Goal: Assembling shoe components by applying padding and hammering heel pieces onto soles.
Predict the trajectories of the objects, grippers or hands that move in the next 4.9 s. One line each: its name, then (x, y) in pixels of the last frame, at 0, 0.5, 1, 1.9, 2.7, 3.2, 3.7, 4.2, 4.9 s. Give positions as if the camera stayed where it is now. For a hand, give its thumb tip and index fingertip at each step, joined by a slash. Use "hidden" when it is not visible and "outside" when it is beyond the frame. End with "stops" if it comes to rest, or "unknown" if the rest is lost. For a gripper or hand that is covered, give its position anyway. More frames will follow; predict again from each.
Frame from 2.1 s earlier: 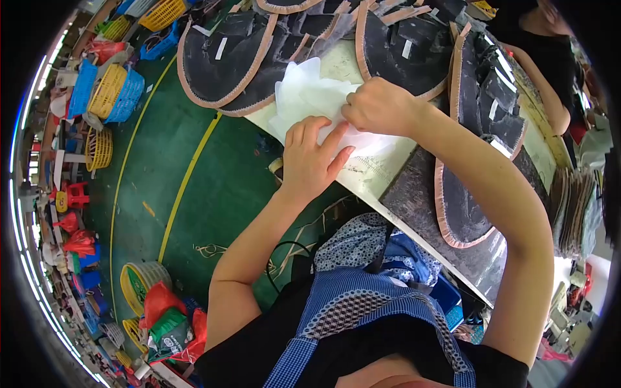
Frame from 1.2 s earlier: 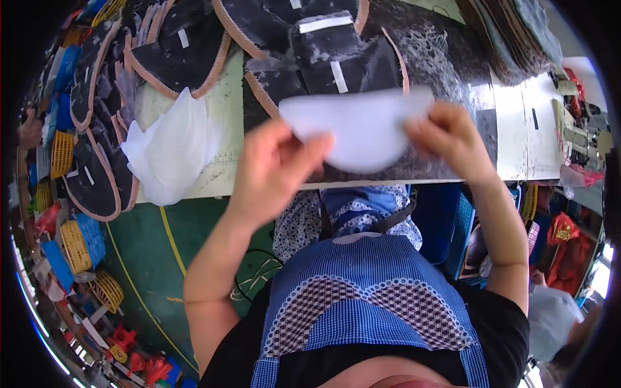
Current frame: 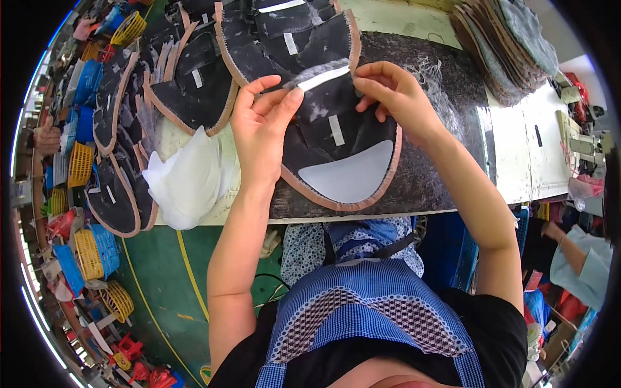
black fur-lined shoe upper with tan trim: (337, 141) (351, 159) (356, 167) (362, 191) (384, 184) (500, 157) (495, 143) stops
black fur-lined shoe upper with tan trim: (286, 47) (286, 47) (286, 47) (286, 47) (286, 47) (303, 61) (357, 128) (326, 144) (326, 144)
white crescent padding piece: (349, 177) (359, 209) (384, 214) hidden hidden hidden hidden hidden hidden
white crescent padding piece: hidden hidden hidden hidden hidden hidden hidden (191, 176) (311, 216)
left hand: (299, 90)/(278, 79) (304, 96)/(286, 74) (326, 144)/(328, 127) (327, 139)/(331, 134) (354, 231)/(378, 225) (288, 37)/(271, 11) (325, 80)/(303, 43) (212, 196)/(199, 187) (289, 243)/(283, 229)
right hand: (358, 75)/(357, 79) (373, 74)/(354, 65) (375, 129)/(372, 119) (421, 180)/(416, 186) (432, 162)/(427, 164) (513, 180)/(523, 173) (517, 129)/(519, 113) (211, 166)/(205, 158) (326, 211)/(328, 213)

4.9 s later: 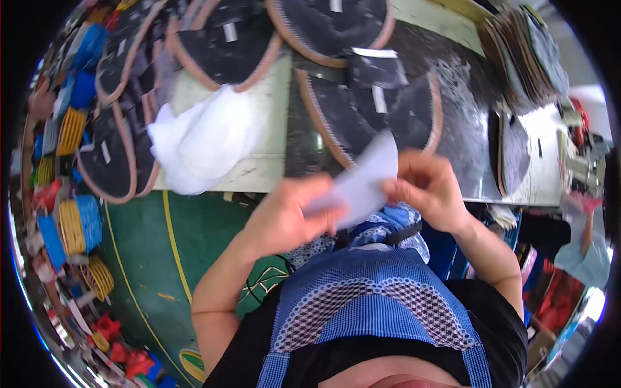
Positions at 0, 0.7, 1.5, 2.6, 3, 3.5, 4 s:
black fur-lined shoe upper with tan trim: (374, 112) (374, 112) (386, 119) (387, 138) (394, 159) (393, 159) (388, 161)
white crescent padding piece: (361, 184) (383, 151) (382, 163) (402, 187) hidden hidden hidden
left hand: (334, 210)/(326, 195) (360, 150)/(352, 139) (361, 69)/(343, 52) (356, 112)/(356, 94) (349, 126)/(363, 113) (360, 120)/(359, 112) (383, 220)/(407, 196)
right hand: (378, 181)/(375, 184) (410, 160)/(421, 163) (406, 71)/(403, 79) (392, 104)/(401, 102) (414, 123)/(397, 108) (438, 160)/(436, 166) (429, 143)/(446, 150)

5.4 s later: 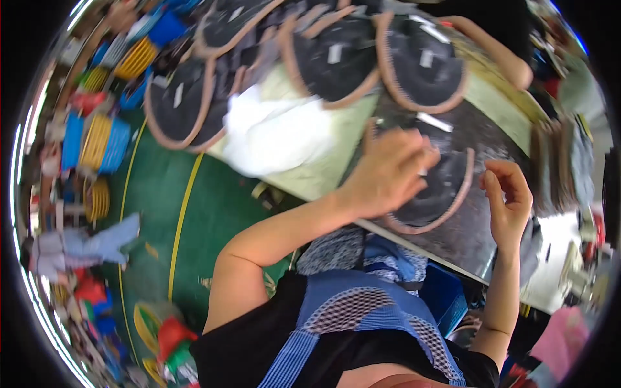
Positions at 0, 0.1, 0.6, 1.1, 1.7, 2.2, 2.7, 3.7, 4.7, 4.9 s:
black fur-lined shoe upper with tan trim: (432, 179) (414, 171) (414, 171) (414, 171) (414, 171) (414, 171) (420, 175) (416, 202) (427, 200) (507, 223)
white crescent padding piece: hidden hidden (284, 150) (386, 223) (407, 207) (406, 209) (411, 210) hidden hidden hidden
left hand: (411, 185)/(426, 158) (370, 205)/(375, 195) (282, 180)/(274, 168) (360, 241)/(356, 234) (390, 201)/(383, 192) (398, 162)/(403, 143) (420, 118)/(407, 100) (386, 153)/(405, 152) (402, 244)/(421, 242) (438, 254)/(457, 257)
right hand: (485, 175)/(485, 166) (431, 160)/(428, 155) (298, 146)/(296, 142) (403, 232)/(399, 230) (426, 218)/(439, 227) (438, 186)/(442, 178) (458, 136)/(449, 133) (456, 172)/(452, 162) (461, 221)/(461, 209) (528, 265)/(543, 253)

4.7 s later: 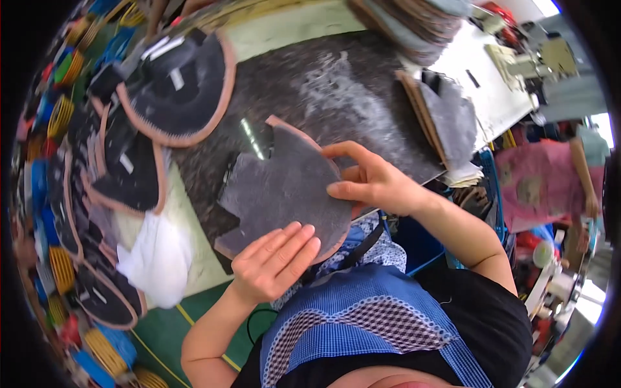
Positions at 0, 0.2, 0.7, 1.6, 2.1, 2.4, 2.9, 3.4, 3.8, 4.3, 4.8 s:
black fur-lined shoe upper with tan trim: (286, 194) (402, 117) (441, 109) stops
black fur-lined shoe upper with tan trim: (178, 87) (178, 87) (196, 84) (255, 186) (255, 186) (255, 186) (255, 186) (255, 186) (261, 182) (254, 178) (265, 183)
white crescent padding piece: hidden hidden hidden (162, 262) (94, 202) (225, 247) (283, 208) (286, 212) (288, 215) (281, 222) (308, 211)
left hand: (303, 252)/(316, 237) (338, 238)/(357, 230) (178, 73)/(168, 61) (186, 280)/(180, 283) (200, 285)/(174, 278) (216, 265)/(224, 242) (251, 213)/(244, 214) (255, 233)/(264, 221) (218, 151)/(192, 141) (195, 151)/(185, 140) (229, 183)/(221, 168)
right hand: (339, 176)/(334, 158) (465, 132)/(472, 103) (494, 123)/(503, 109) (180, 261)/(173, 255) (130, 208)/(117, 215) (274, 239)/(258, 205) (308, 189)/(326, 181) (313, 220)/(303, 208) (252, 124)/(255, 121) (230, 115)/(225, 120) (256, 140)/(254, 130)

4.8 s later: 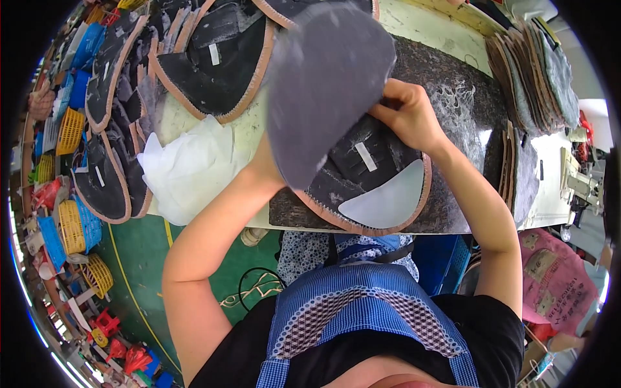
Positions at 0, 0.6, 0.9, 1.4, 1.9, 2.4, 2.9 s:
black fur-lined shoe upper with tan trim: (361, 155) (374, 173) (373, 173) (375, 172) (521, 188) stops
black fur-lined shoe upper with tan trim: (296, 8) (296, 8) (296, 8) (296, 8) (296, 8) outside (352, 151)
left hand: (331, 135)/(330, 116) (325, 118)/(338, 113) (346, 154)/(337, 122) (358, 219)/(384, 204) (419, 96)/(439, 77) outside (329, 135)/(311, 95)
right hand: (369, 111)/(371, 101) (430, 168)/(423, 175) (417, 169)/(430, 185) (431, 139)/(431, 151) (530, 218)/(533, 210) (545, 203)/(555, 191) (389, 126)/(377, 111)

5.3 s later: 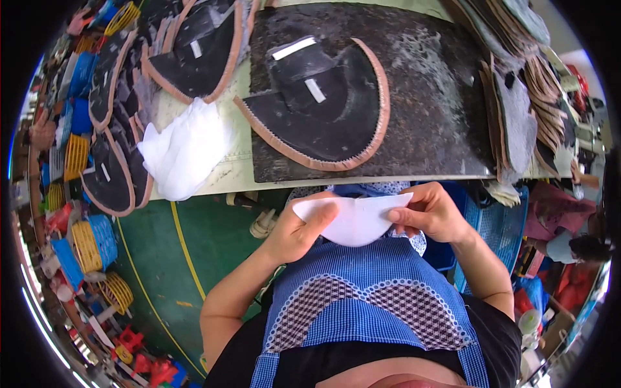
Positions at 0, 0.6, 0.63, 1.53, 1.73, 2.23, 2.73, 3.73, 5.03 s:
black fur-lined shoe upper with tan trim: (318, 105) (318, 105) (318, 105) (312, 103) (325, 115) (320, 122) (325, 145) (312, 128) (528, 119)
white crescent padding piece: (353, 218) (340, 141) (338, 139) (319, 149) (336, 171) (335, 171) hidden hidden hidden
left hand: (334, 201)/(344, 202) (313, 150)/(303, 142) (310, 148)/(302, 138) (257, 45)/(239, 38) (285, 68)/(280, 51) (284, 101)/(281, 82) (277, 108)/(290, 96) (233, 69)/(236, 50) (401, 131)/(416, 103)
right hand: (393, 210)/(387, 210) (373, 123)/(387, 116) (376, 118)/(388, 111) (311, 25)/(302, 34) (314, 57)/(307, 59) (332, 83)/(331, 78) (382, 99)/(374, 100) (286, 180)/(286, 116) (499, 128)/(497, 109)

